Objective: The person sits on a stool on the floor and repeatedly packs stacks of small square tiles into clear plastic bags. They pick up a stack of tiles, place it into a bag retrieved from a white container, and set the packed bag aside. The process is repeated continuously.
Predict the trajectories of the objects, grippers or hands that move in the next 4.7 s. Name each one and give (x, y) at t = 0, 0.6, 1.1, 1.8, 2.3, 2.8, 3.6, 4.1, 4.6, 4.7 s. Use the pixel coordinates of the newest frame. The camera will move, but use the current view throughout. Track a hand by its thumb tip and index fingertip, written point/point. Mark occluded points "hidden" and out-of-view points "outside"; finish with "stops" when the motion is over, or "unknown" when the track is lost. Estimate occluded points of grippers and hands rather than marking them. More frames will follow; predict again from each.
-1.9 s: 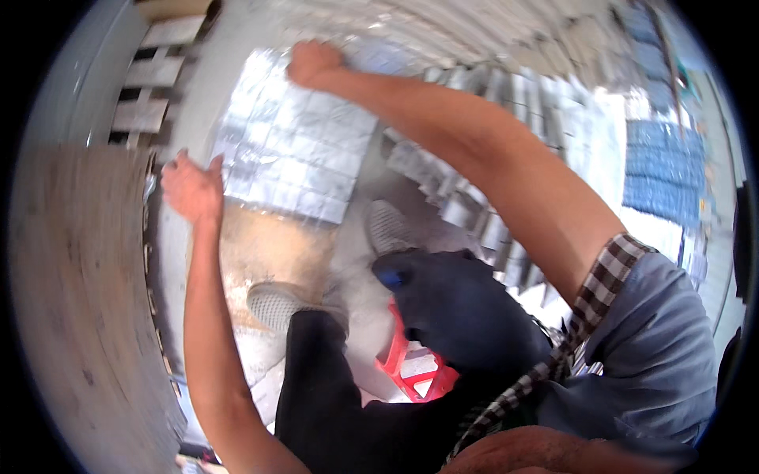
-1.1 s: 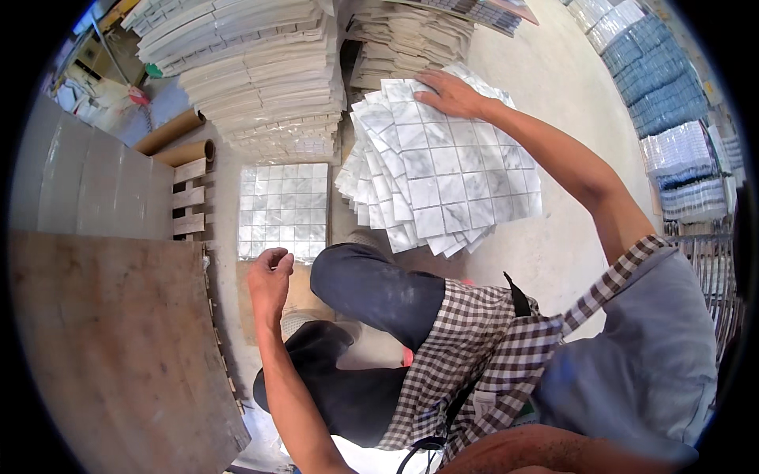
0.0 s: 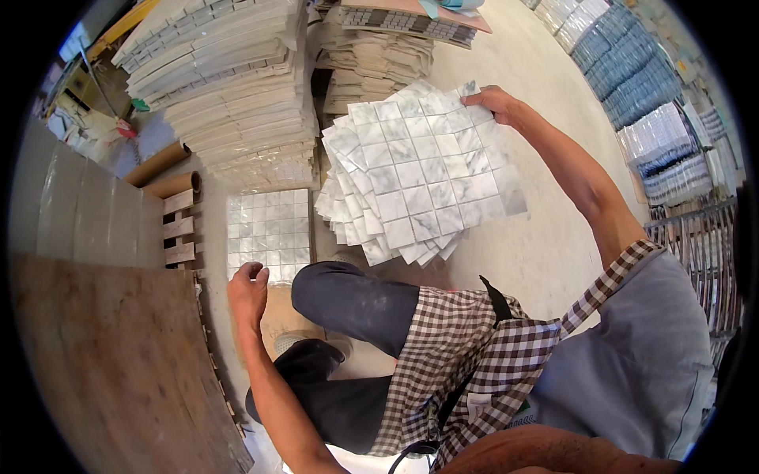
marble mosaic tile sheet: (436, 160) (436, 144) (217, 244) (239, 217) (246, 205) (255, 204) (259, 204) (263, 202) (258, 274) (258, 274)
left hand: (262, 270)/(258, 267) (296, 241)/(277, 217) (268, 257)/(257, 242) (269, 239)/(274, 240) (273, 227)/(278, 227) (277, 225)/(282, 227) (285, 242)/(286, 246) (284, 244)/(287, 244) (183, 350)/(182, 342) (212, 412)/(206, 406)
right hand: (462, 98)/(462, 101) (499, 47)/(473, 31) (135, 112)/(143, 89) (197, 178)/(203, 167) (202, 165)/(209, 149) (214, 159)/(219, 139) (267, 143)/(268, 136) (274, 146)/(275, 136) (239, 296)/(236, 292) (259, 307)/(256, 303)

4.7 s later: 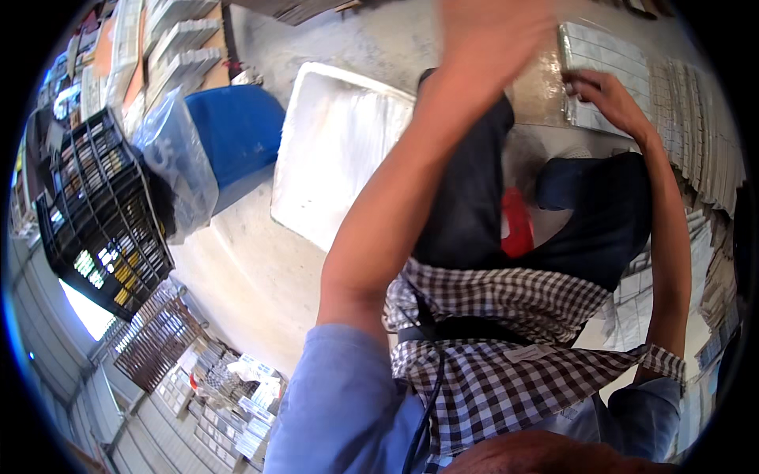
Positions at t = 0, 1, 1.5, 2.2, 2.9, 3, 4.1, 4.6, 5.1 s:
clear plastic sheet: hidden (375, 143) (363, 149) (342, 173) (328, 212) (331, 219) (333, 204) (309, 217) (344, 213)
left hand: outside (359, 172)/(355, 173) (349, 188)/(343, 191) (308, 212)/(305, 215) (301, 209)/(299, 208) (301, 213)/(301, 213) (265, 202)/(270, 209) (236, 202)/(246, 208) (303, 201)/(321, 178)
right hand: (583, 88)/(572, 78) (616, 104)/(614, 101) (609, 94)/(604, 89) (604, 87)/(599, 82) (603, 85)/(598, 81) (602, 83)/(595, 79) (360, 187)/(327, 160) (314, 179)/(316, 176) (312, 196)/(335, 197)

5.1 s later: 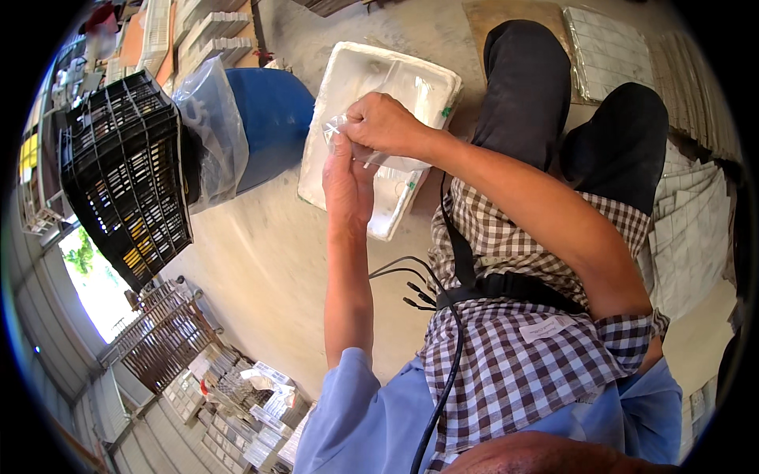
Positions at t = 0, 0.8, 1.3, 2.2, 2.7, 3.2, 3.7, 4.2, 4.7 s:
clear plastic sheet: (374, 148) (368, 115) (421, 93) (584, 39) (607, 37) (630, 76) (602, 73) (610, 69) (601, 65)
left hand: (335, 131)/(354, 118) (309, 171)/(318, 164) (372, 184)/(367, 193) outside unknown
right hand: (344, 129)/(366, 135) (404, 24)/(393, 39) outside unknown

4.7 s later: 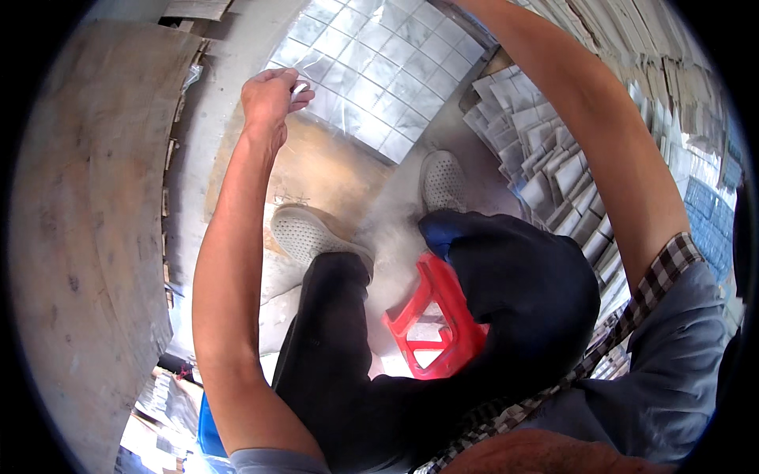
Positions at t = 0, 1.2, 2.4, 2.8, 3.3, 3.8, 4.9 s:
left hand: (293, 70)/(296, 74) (272, 71)/(245, 59) (344, 99)/(346, 77) (344, 101)/(345, 83) (344, 105)/(342, 94) (337, 106)/(335, 91) (431, 181)/(416, 151)
right hand: outside outside (465, 82)/(432, 71) (469, 74)/(433, 69) (465, 74)/(433, 69) (464, 80)/(438, 73) (659, 125)/(646, 125)

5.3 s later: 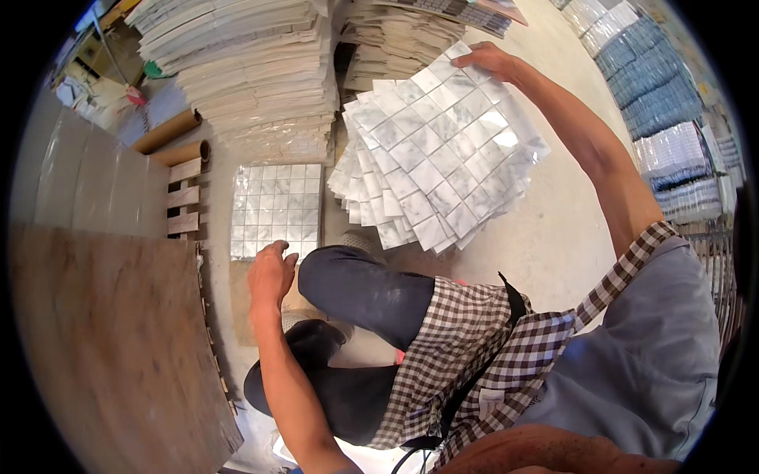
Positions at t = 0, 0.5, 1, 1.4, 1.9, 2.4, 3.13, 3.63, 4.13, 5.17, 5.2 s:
marble mosaic tile sheet: (451, 142) (471, 121) (269, 141) (250, 173) (280, 204) (280, 206) (288, 209) (291, 207) (297, 200) (251, 221) (251, 221)
left hand: (291, 257)/(282, 248) (307, 235)/(297, 218) (250, 217)/(240, 201) (267, 229)/(264, 233) (299, 237)/(299, 238) (298, 240)/(298, 239) (300, 240)/(300, 240) (301, 239)/(304, 245) (301, 237)/(303, 243) (166, 363)/(164, 352) (177, 385)/(175, 374)
right hand: (452, 61)/(457, 62) (496, 13)/(490, 19) unknown

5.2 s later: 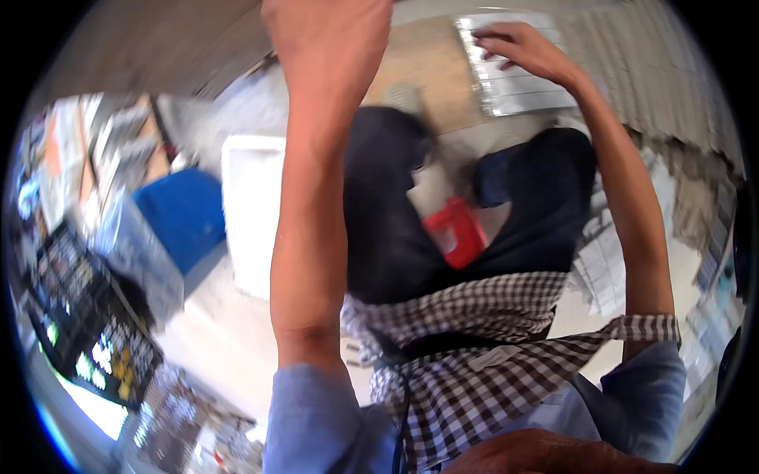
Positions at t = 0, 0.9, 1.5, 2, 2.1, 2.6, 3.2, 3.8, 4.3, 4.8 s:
clear plastic sheet: hidden (308, 206) (292, 216) (291, 233) (284, 236) (285, 239) (274, 241) (308, 227) (310, 227) (301, 223)
left hand: outside (300, 218)/(293, 223) (285, 243)/(283, 248) (266, 256)/(268, 266) (256, 255)/(259, 265) (287, 269)/(287, 281) (299, 278)/(298, 288) (311, 283)/(313, 293) (316, 287)/(318, 298) (300, 283)/(301, 291)
right hand: (485, 40)/(478, 34) (512, 67)/(512, 69) (498, 61)/(494, 62) (483, 27)/(479, 29) (498, 2)/(491, 7) (490, 85)/(493, 81) (499, 61)/(499, 70) (511, 78)/(507, 87) (510, 75)/(505, 82) (507, 70)/(501, 74)

